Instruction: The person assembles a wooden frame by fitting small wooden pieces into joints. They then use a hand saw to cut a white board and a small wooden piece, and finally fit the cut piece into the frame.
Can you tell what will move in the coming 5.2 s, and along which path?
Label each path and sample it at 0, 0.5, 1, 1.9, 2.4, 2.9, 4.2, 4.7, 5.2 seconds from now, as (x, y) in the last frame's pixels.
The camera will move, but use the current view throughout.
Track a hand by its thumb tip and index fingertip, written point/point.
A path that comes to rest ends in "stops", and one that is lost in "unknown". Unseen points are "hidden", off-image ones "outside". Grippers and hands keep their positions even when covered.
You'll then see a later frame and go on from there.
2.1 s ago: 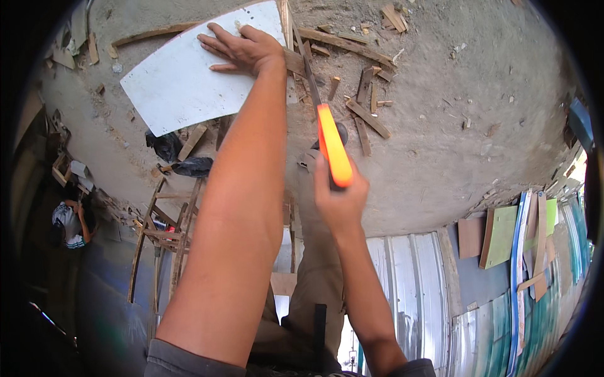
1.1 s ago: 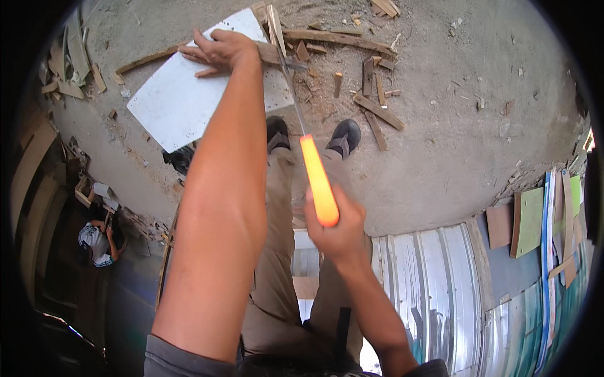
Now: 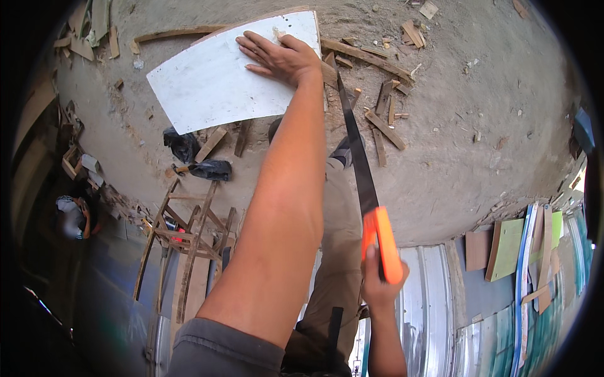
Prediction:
hand saw with orange handle: (367, 193) (363, 154) (398, 195) (368, 82) (366, 87) (366, 87) hidden hidden hidden
short wooden piece with angled end: (326, 73) (329, 74) (326, 72) (242, 156) (211, 268) (214, 258) (192, 215) stops
left hand: (283, 35)/(244, 33) (285, 36)/(246, 33) (285, 36)/(248, 32) (200, 140)/(206, 113) (185, 256)/(171, 242) (206, 261)/(209, 252) (180, 237)/(183, 227) (173, 230)/(178, 220) (172, 230)/(176, 221)
right hand: (364, 240)/(363, 247) (369, 197)/(366, 205) (387, 222)/(389, 226) (298, 184)/(304, 168) (236, 284)/(236, 269) (179, 284)/(184, 273) (193, 219)/(190, 211) stops

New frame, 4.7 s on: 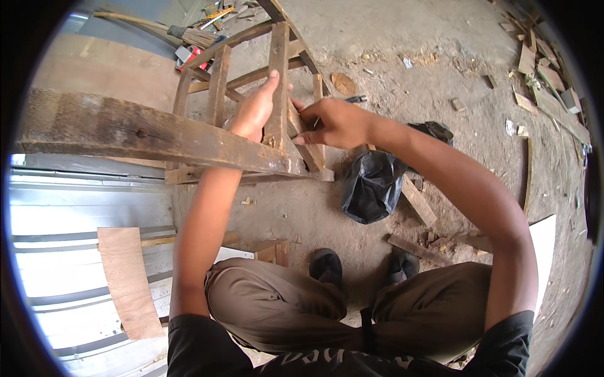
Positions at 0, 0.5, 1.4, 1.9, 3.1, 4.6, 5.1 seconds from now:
short wooden piece with angled end: (303, 135) (305, 137) (307, 136) (307, 137) (304, 138) (310, 104) (297, 118)
left hand: (277, 69)/(292, 87) (274, 65)/(291, 81) (278, 68)/(295, 84) (279, 69)/(295, 83) (276, 69)/(294, 82) (306, 102)/(303, 89) (287, 101)/(285, 104)
right hand: (296, 143)/(311, 131) (298, 138)/(311, 129) (300, 135)/(303, 121) (301, 136)/(305, 124) (296, 135)/(301, 125) (302, 79)/(298, 69) (290, 100)/(287, 94)

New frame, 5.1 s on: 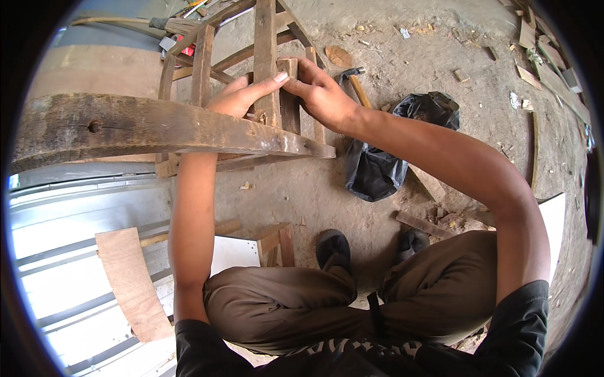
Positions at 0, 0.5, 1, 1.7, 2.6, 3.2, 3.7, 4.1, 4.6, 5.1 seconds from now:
left hand: (277, 78)/(275, 82) (281, 73)/(283, 82) (282, 94)/(281, 88) (293, 70)/(283, 79) (304, 75)/(297, 72) (295, 75)/(297, 72) (295, 74)/(295, 73) (296, 76)/(296, 75) stops
right hand: (281, 77)/(277, 71) (278, 89)/(273, 68) (275, 89)/(278, 74) (286, 120)/(288, 111) (286, 117)/(292, 100) (287, 114)/(293, 98) (289, 117)/(295, 109) (292, 118)/(295, 107) (290, 168)/(297, 85) (281, 162)/(310, 90)

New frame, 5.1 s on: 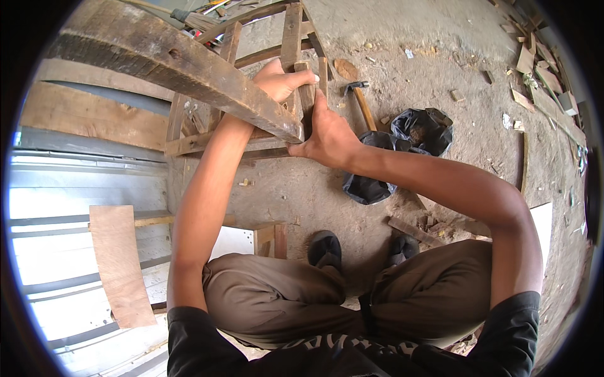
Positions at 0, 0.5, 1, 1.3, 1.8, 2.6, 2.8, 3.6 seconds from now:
right hand: (289, 153)/(322, 92) (290, 153)/(323, 91) (289, 154)/(323, 89) (292, 152)/(323, 90) (305, 151)/(319, 85) (310, 125)/(310, 119) (309, 125)/(310, 116) (292, 157)/(319, 114)

